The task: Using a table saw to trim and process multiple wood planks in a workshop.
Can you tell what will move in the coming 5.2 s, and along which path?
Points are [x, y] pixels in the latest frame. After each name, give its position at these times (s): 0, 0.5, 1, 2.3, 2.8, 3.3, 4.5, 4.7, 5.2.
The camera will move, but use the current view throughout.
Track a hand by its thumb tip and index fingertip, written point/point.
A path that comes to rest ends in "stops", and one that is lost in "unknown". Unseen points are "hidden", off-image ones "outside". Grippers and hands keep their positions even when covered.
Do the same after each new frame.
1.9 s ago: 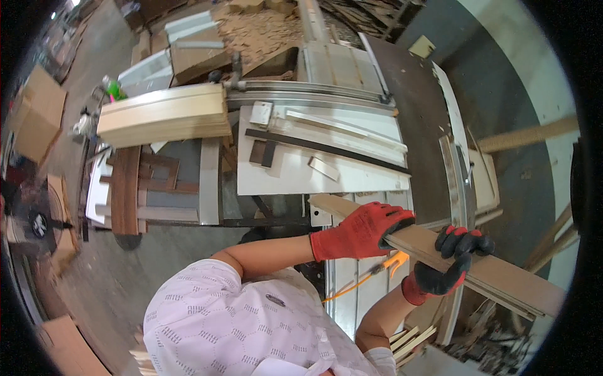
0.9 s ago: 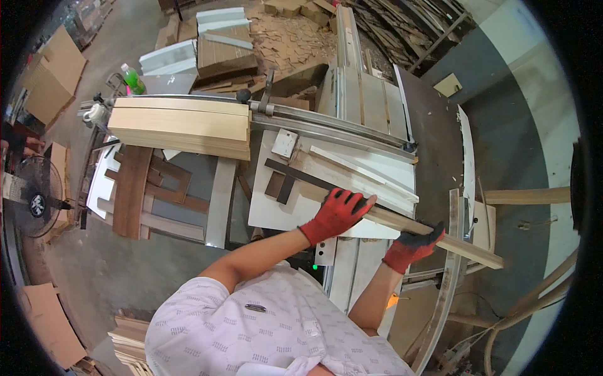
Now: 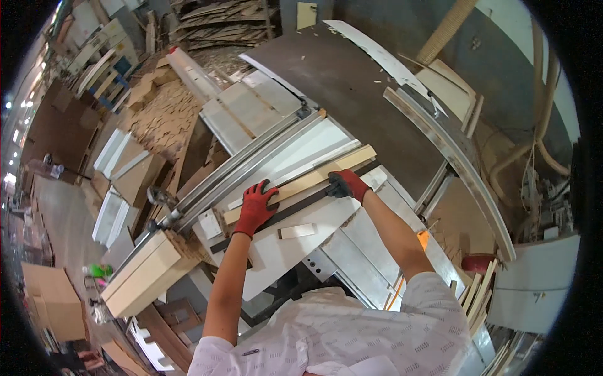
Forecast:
left hand: [277, 210]/[278, 190] [273, 210]/[275, 190] [285, 203]/[285, 184] [314, 189]/[318, 171] [270, 209]/[263, 182] [261, 215]/[250, 192] [260, 212]/[249, 189] stops
right hand: [331, 171]/[330, 181] [361, 149]/[373, 148] [368, 145]/[374, 147] [326, 182]/[318, 160] [327, 182]/[320, 158] [321, 183]/[315, 161] stops

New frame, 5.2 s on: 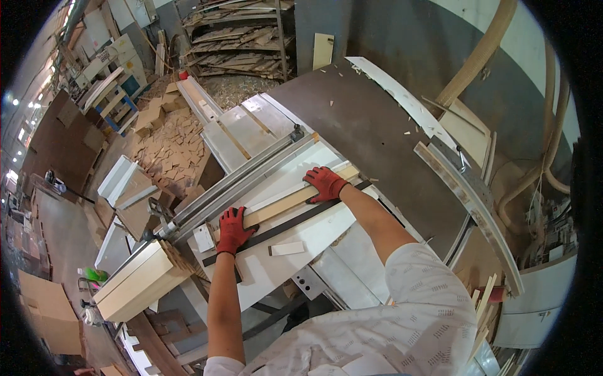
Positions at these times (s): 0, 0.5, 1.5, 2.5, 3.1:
long light wood plank bundle: [287, 202] [288, 202] [294, 200] [294, 208] [303, 205]
orange air blow gun: hidden hidden [332, 326] [422, 234] [440, 314]
sliding saw table with white jig: [283, 221] [286, 218] [287, 213] [289, 225] [294, 224]
right hand: [312, 202]/[306, 179] [311, 200]/[308, 176] [342, 330]/[340, 316] [422, 238]/[414, 234] [441, 310]/[423, 306]

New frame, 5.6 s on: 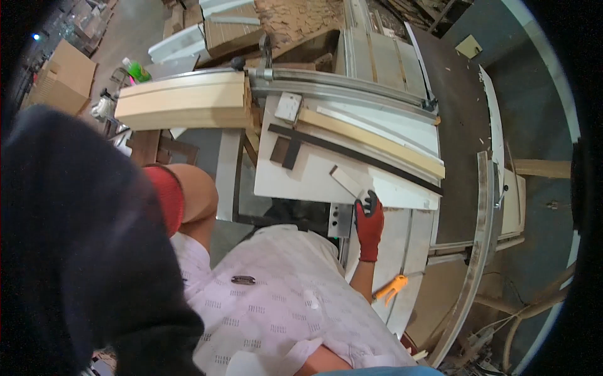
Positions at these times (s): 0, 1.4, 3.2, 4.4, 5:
long light wood plank bundle: [374, 141] [392, 184] [428, 212] [382, 147] [381, 144]
small white spacer block: [347, 181] hidden [342, 148] hidden [302, 110]
right hand: [358, 204]/[370, 193] [419, 183]/[419, 180] [407, 232]/[415, 224] [397, 162]/[397, 141] [395, 161]/[403, 141]

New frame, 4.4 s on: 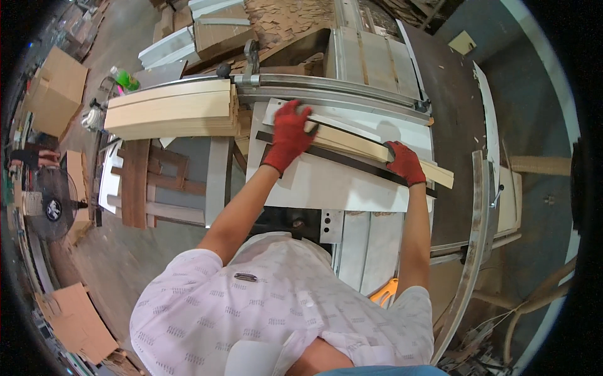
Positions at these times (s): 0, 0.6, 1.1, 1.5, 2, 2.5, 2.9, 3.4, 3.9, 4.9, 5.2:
long light wood plank bundle: [372, 151] [372, 148] [394, 156] [372, 149] [366, 148] [362, 150] [369, 150] stops
left hand: [316, 128]/[310, 111] [342, 149]/[356, 134] [362, 155]/[378, 143] [350, 152]/[361, 138] [353, 153]/[364, 142] [358, 158]/[370, 147] [356, 154]/[370, 146] [351, 154]/[367, 145] [348, 155]/[362, 136] [334, 148]/[342, 122] [335, 147]/[342, 122]
right hand: [388, 166]/[387, 144] [386, 165]/[393, 144] [458, 189]/[462, 186] [438, 170]/[438, 173] [437, 171]/[436, 173] [415, 168]/[436, 162] [381, 163]/[390, 143] [379, 167]/[388, 141] [378, 165]/[390, 143] stops

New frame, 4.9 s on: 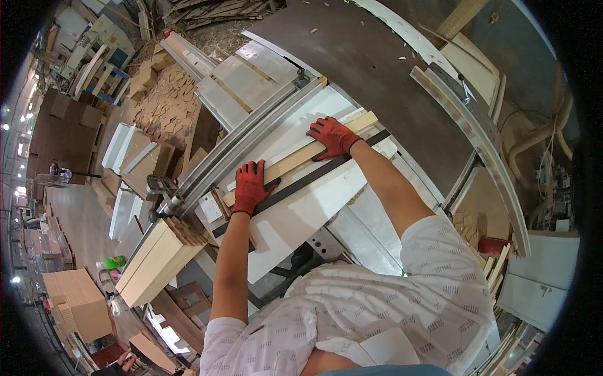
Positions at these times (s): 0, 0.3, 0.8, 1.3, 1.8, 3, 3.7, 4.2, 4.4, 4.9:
long light wood plank bundle: [300, 157] [301, 156] [300, 157] [298, 156] [298, 156] [296, 155] [301, 174] [220, 278] [203, 294] [190, 267]
left hand: [276, 185]/[262, 162] [276, 183]/[262, 161] [274, 184]/[261, 161] [276, 178]/[260, 156] [278, 177]/[261, 156] [300, 199]/[280, 182] [285, 179]/[286, 176] [212, 281]/[212, 278] [192, 299]/[193, 297] [183, 266]/[182, 261]
right hand: [318, 158]/[311, 133] [320, 156]/[312, 133] [317, 158]/[311, 133] [316, 157]/[310, 130] [312, 156]/[313, 129] [361, 118]/[374, 110] [425, 133]/[424, 123] [315, 231]/[311, 224] [267, 244]/[267, 236] [229, 229]/[232, 224]

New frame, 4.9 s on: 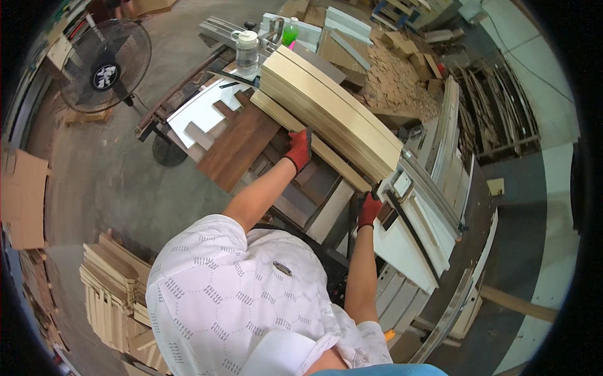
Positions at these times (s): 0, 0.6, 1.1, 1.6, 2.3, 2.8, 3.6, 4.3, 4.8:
long light wood plank bundle: [316, 144] [334, 143] [334, 143] [334, 143] [334, 143] [334, 143] hidden hidden hidden
small white spacer block: [407, 193] [407, 193] [407, 193] hidden hidden [398, 237] [402, 261] [402, 261] hidden
left hand: [300, 127]/[301, 124] [298, 126]/[305, 130] [361, 224]/[375, 208] [399, 195]/[403, 181] [402, 188]/[404, 183] [380, 234]/[382, 229] [395, 304]/[404, 301] [362, 324]/[372, 325] [363, 320]/[371, 321]
right hand: [370, 191]/[370, 191] [341, 213]/[353, 212] [346, 255]/[357, 252] [360, 281]/[370, 279] [364, 320]/[367, 315] [366, 320]/[369, 316] outside outside outside

